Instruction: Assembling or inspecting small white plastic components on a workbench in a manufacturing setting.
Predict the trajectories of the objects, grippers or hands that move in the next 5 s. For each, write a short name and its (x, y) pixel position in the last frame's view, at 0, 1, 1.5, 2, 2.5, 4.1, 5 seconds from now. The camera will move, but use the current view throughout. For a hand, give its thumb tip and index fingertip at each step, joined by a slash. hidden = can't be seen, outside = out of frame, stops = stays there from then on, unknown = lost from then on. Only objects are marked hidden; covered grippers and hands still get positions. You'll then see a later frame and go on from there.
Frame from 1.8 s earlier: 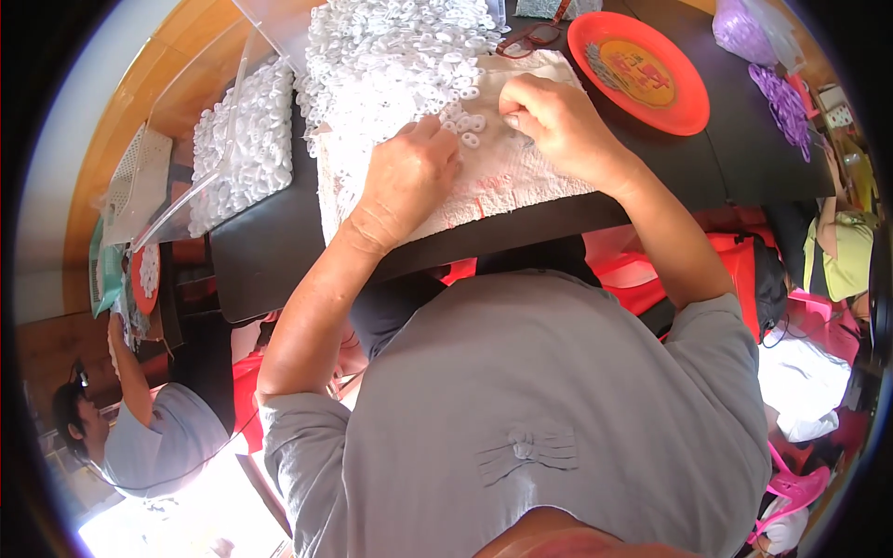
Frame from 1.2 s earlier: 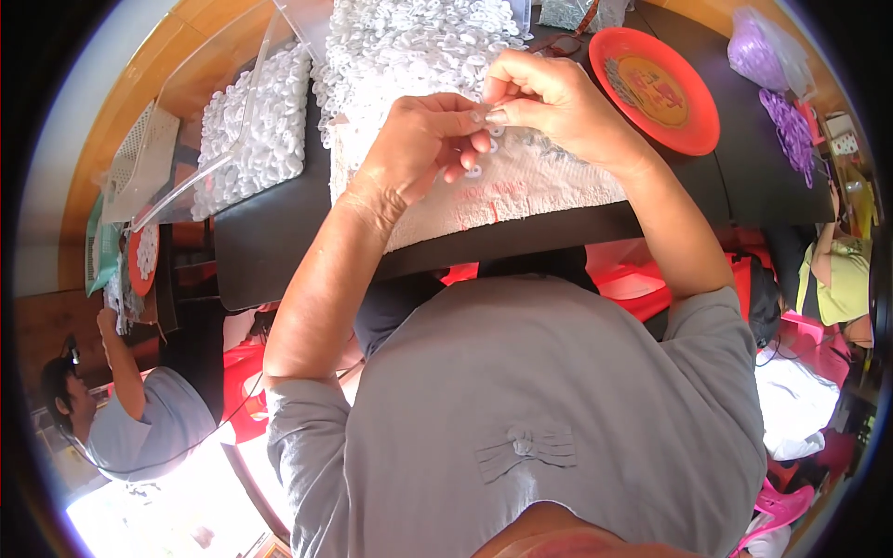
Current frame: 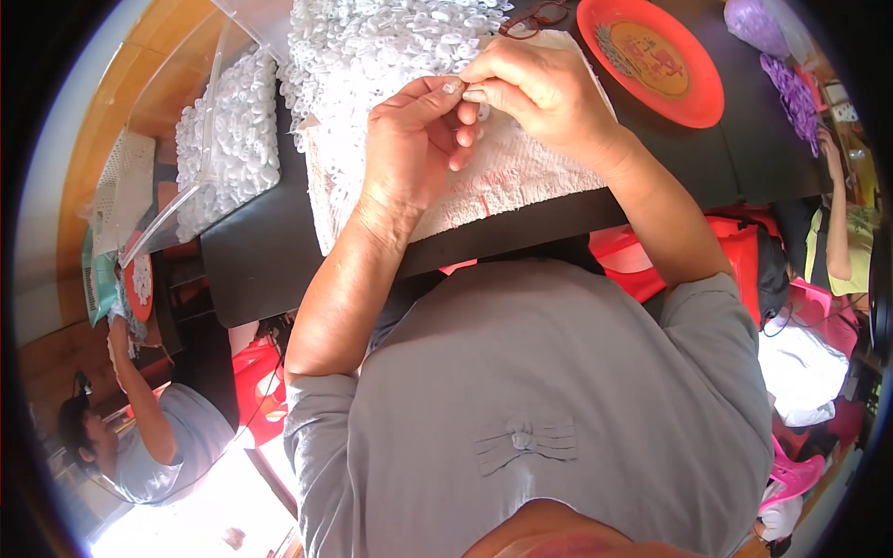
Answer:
left hand: (448, 84)/(464, 89) (434, 126)/(427, 124) (426, 74)/(431, 75) (420, 78)/(421, 79) (429, 80)/(430, 81) (428, 80)/(433, 84) (432, 81)/(437, 84)
right hand: (478, 86)/(479, 81) (478, 82)/(489, 77) (467, 58)/(469, 60) (437, 64)/(437, 63) (440, 64)/(439, 62) (456, 71)/(455, 70) (451, 73)/(456, 67)

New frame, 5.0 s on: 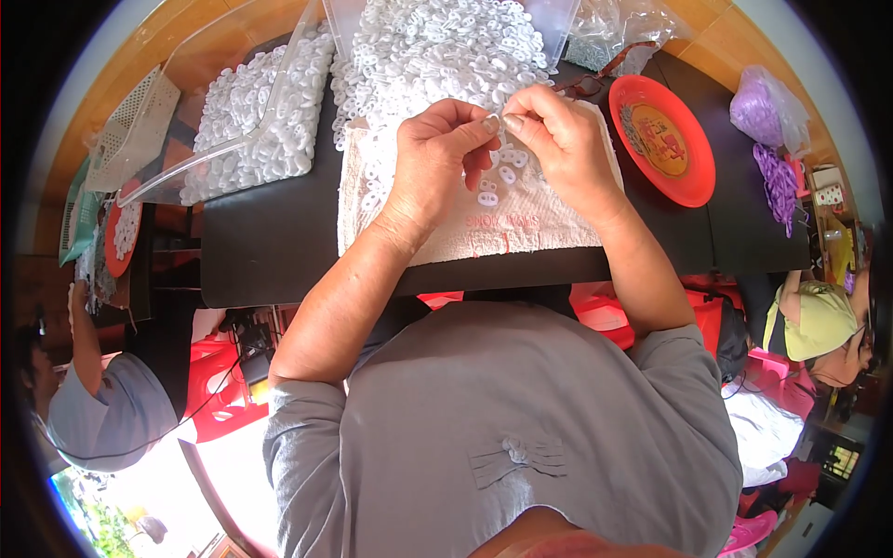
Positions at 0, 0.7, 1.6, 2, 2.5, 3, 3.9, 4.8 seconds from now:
small white plastic oval piece: (494, 120) (467, 104) (473, 105) (483, 113) (485, 116) (488, 119) (488, 119) (495, 118)
left hand: (490, 122)/(491, 125) (468, 107)/(468, 110) (470, 107)/(472, 112) (475, 111)/(477, 117) unknown
right hand: (509, 120)/(515, 116) (512, 119)/(508, 112) (518, 122)/(520, 120) (510, 112)/(502, 101) (506, 108)/(503, 102) (502, 113)/(504, 113) (518, 106)/(510, 99) (514, 118)/(502, 102)

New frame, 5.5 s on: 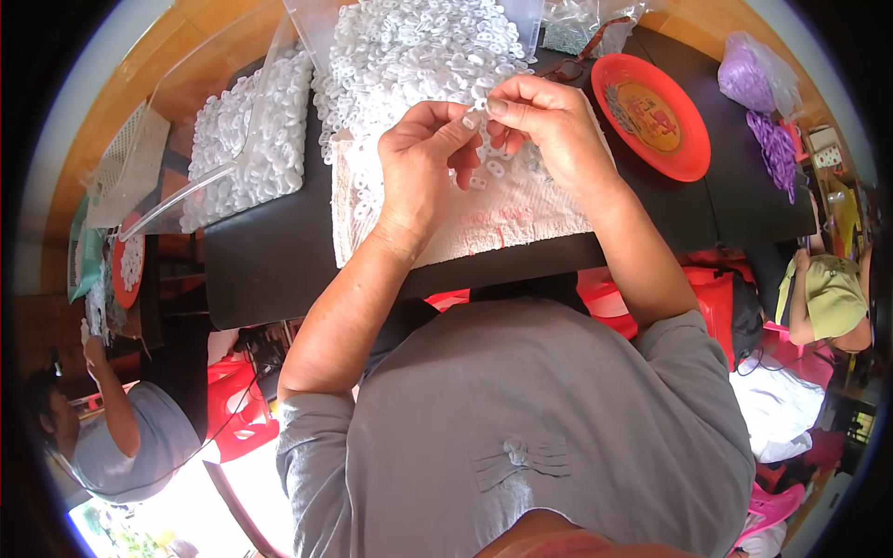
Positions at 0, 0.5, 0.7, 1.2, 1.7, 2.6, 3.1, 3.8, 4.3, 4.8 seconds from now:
small white plastic oval piece: (479, 107) (492, 133) (489, 139) (483, 146) (479, 150) (489, 139) (479, 142) (480, 136) (473, 144) (488, 120)
left hand: (469, 117)/(469, 118) (508, 155)/(494, 118) (507, 160)/(488, 127) (506, 165)/(484, 146) (501, 164)/(476, 152) (501, 152)/(482, 133) (497, 152)/(474, 134) (499, 150)/(480, 129) (493, 151)/(473, 131) (475, 128)/(475, 125)
right hand: (495, 104)/(486, 110) (502, 119)/(502, 137) (498, 126)/(498, 143) (493, 136)/(494, 155) (487, 137)/(482, 151) (499, 122)/(494, 140) (491, 128)/(490, 145) (492, 130)/(495, 144) (487, 130)/(486, 143) (502, 108)/(495, 116)

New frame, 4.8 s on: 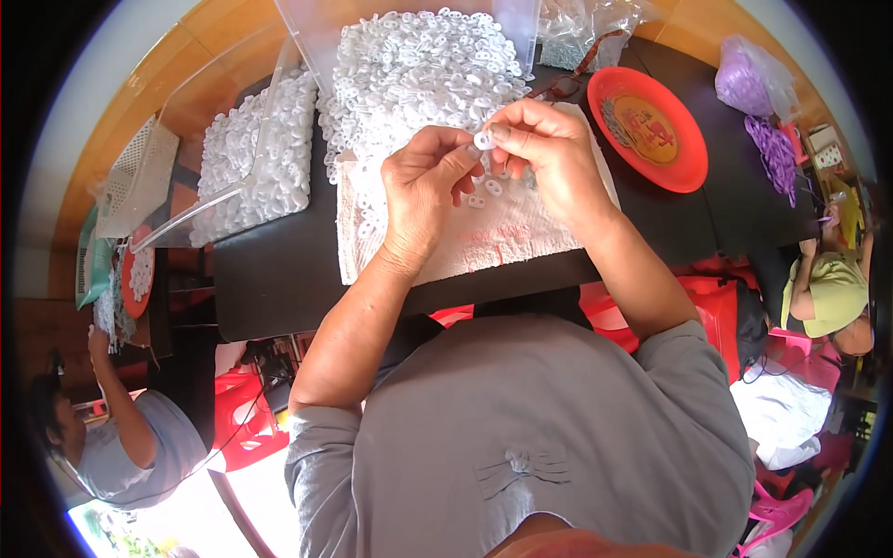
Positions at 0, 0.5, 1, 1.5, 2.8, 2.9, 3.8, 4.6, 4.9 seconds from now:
small white plastic oval piece: (484, 139) (469, 148) (478, 149) (559, 7) (474, 149) (473, 148) (479, 145) (487, 151) (487, 152)
left hand: (473, 147)/(473, 145) (470, 159)/(468, 149) (477, 168)/(466, 161) (468, 168)/(464, 159) (466, 160)/(462, 158) (465, 158)/(461, 159) (458, 145)/(482, 165) (468, 150)/(492, 174) (470, 151)/(497, 176)
right hand: (498, 128)/(492, 136) (481, 139)/(473, 137) (490, 139)/(485, 135) (571, 4)/(563, 8) (479, 146)/(473, 142) (480, 143)/(473, 140) (483, 153)/(477, 142) (493, 155)/(485, 146) (490, 158)/(489, 152)

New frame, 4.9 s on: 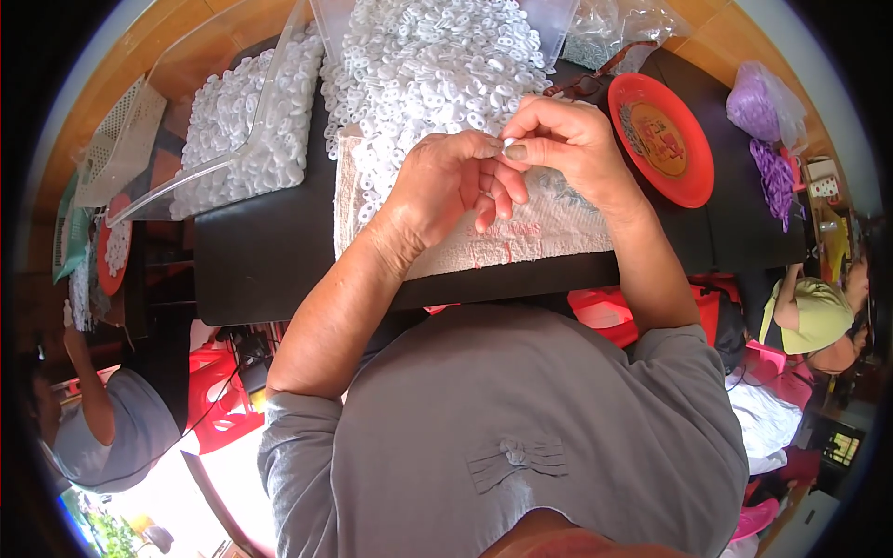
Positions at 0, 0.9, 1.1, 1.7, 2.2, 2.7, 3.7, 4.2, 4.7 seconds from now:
small white plastic oval piece: (509, 145) (548, 96) (688, 31) hidden hidden hidden hidden hidden hidden
left hand: (493, 141)/(516, 171) (483, 156)/(502, 152) (464, 148)/(481, 142) (424, 98)/(439, 119) (459, 115)/(461, 120) (477, 153)/(473, 152) (504, 151)/(500, 144) (502, 157)/(501, 154) (509, 204)/(511, 198)
right hand: (512, 152)/(512, 146) (566, 103)/(564, 92) (692, 39)/(691, 28) (554, 104)/(553, 98) (517, 156)/(517, 148) (520, 149)/(518, 142) (517, 145)/(513, 153) (609, 198)/(612, 199) (599, 209)/(598, 206)

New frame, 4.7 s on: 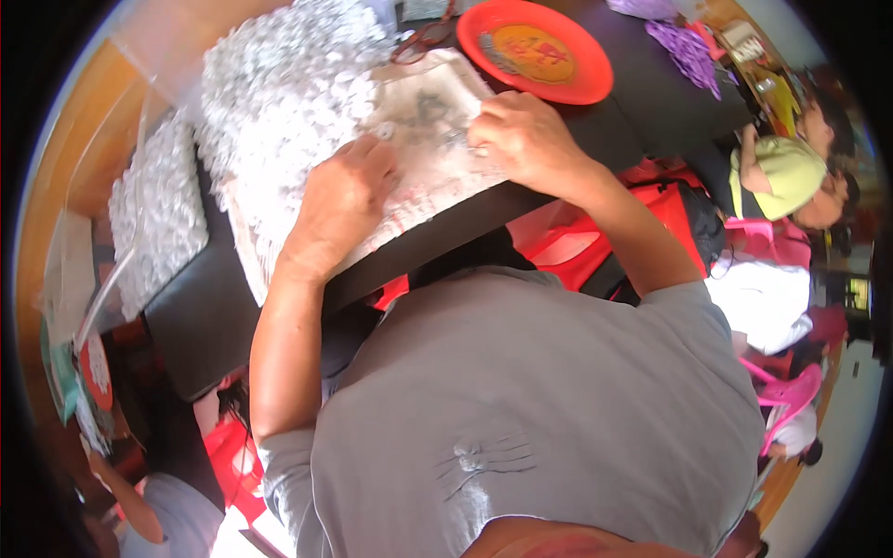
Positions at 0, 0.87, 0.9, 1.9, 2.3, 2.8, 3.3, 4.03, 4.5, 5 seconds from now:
left hand: (386, 180)/(384, 174) (350, 143)/(353, 142) (349, 142)/(352, 140) (345, 148)/(352, 143) (329, 144)/(330, 138) (299, 126)/(298, 116) (303, 125)/(303, 114) (348, 139)/(347, 135) (366, 142)/(370, 128) (377, 135)/(373, 130)
right hand: (485, 145)/(482, 142) (460, 153)/(462, 144) (460, 151)/(462, 143) (462, 145)/(466, 138) (466, 149)/(472, 144) (466, 156)/(476, 147) (474, 162)/(473, 151) (381, 103)/(372, 100) (407, 105)/(387, 97) (394, 121)/(370, 104)

